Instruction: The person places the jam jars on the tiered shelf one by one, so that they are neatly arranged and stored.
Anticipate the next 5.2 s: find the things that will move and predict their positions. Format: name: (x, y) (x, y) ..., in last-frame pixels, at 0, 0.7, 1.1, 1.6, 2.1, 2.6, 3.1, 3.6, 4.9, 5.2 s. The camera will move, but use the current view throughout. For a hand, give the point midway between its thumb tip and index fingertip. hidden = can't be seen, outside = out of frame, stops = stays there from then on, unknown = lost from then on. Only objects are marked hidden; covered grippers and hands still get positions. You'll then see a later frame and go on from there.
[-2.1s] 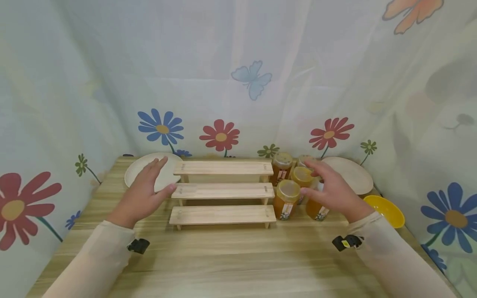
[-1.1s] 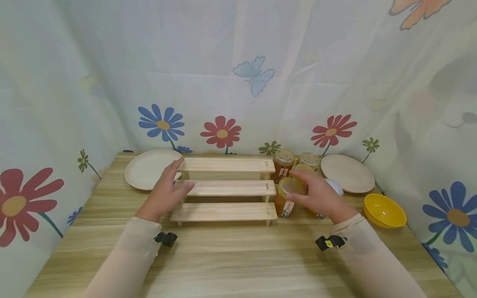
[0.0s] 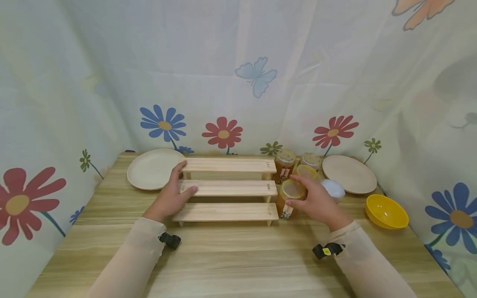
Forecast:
golden jam jar with clear yellowish lid: (290, 199) (294, 179) (283, 164) (273, 157) (273, 156) (270, 155) (269, 154) (268, 154) (248, 151) (241, 150)
right hand: (283, 186) (287, 166) (277, 150) (267, 141) (268, 138) (264, 137) (263, 137) (262, 136) (242, 133) (235, 133)

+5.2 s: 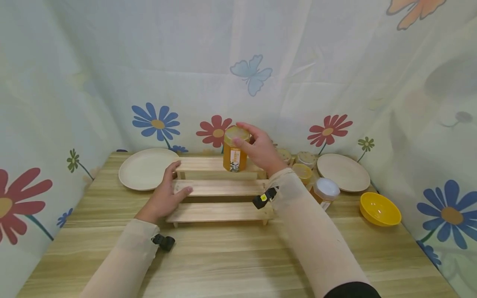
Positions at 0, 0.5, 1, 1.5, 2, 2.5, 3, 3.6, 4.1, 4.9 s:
golden jam jar with clear yellowish lid: (236, 149) (221, 149) (209, 149) (200, 148) (195, 148) stops
right hand: (230, 132) (215, 132) (201, 130) (193, 130) (187, 130) (186, 130) (185, 130) (198, 129) (244, 150) (306, 167)

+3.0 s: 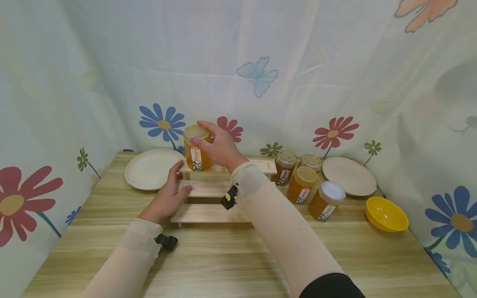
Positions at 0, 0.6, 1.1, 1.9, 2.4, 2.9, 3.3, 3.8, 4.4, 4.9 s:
amber jam jar with white lid: (326, 201) (326, 201) (326, 201) (326, 201) (326, 201) (319, 201) (310, 205) (295, 206) (296, 204) (297, 181)
right hand: (190, 130) (204, 130) (250, 151) (312, 169) (322, 181) (319, 190) (308, 194) (291, 193) (291, 195) (297, 172)

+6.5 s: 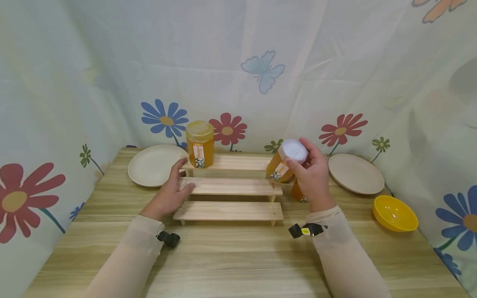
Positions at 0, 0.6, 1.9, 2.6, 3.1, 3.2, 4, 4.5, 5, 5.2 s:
amber jam jar with white lid: (286, 161) (281, 155) (264, 147) stops
orange jam jar with clear yellowish lid: (299, 191) (299, 191) (299, 191) (299, 191) (299, 191) (299, 191) (308, 183) (307, 187) (307, 189) (308, 184)
right hand: (287, 147) (279, 138) (261, 131) (266, 137) (300, 145) (304, 147) (305, 166) (301, 175) (299, 178) (301, 172)

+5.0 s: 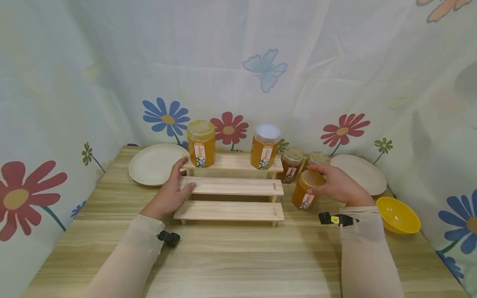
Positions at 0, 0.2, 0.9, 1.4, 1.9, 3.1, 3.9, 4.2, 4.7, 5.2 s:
orange jam jar with clear yellowish lid: (308, 190) (309, 184) (283, 178) (277, 179) (267, 180) (237, 175) stops
right hand: (301, 178) (302, 172) (278, 165) (272, 163) (262, 165) (231, 160) (231, 159) (234, 159) (287, 137) (291, 147)

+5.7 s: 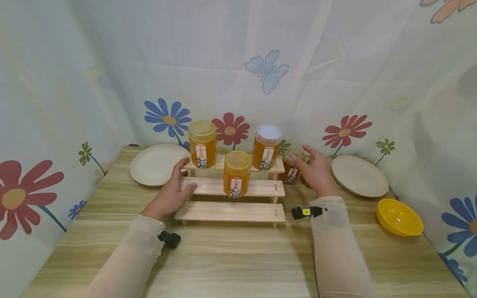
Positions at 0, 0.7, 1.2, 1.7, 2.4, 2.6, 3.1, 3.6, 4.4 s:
dark brown jam jar: (308, 177) (316, 171) (315, 176) (317, 180) (306, 185) (291, 193) (266, 204) (242, 211) (220, 209)
right hand: (294, 150) (311, 155) (310, 161) (309, 166) (294, 172) (280, 180) (255, 194) (232, 203) (214, 197)

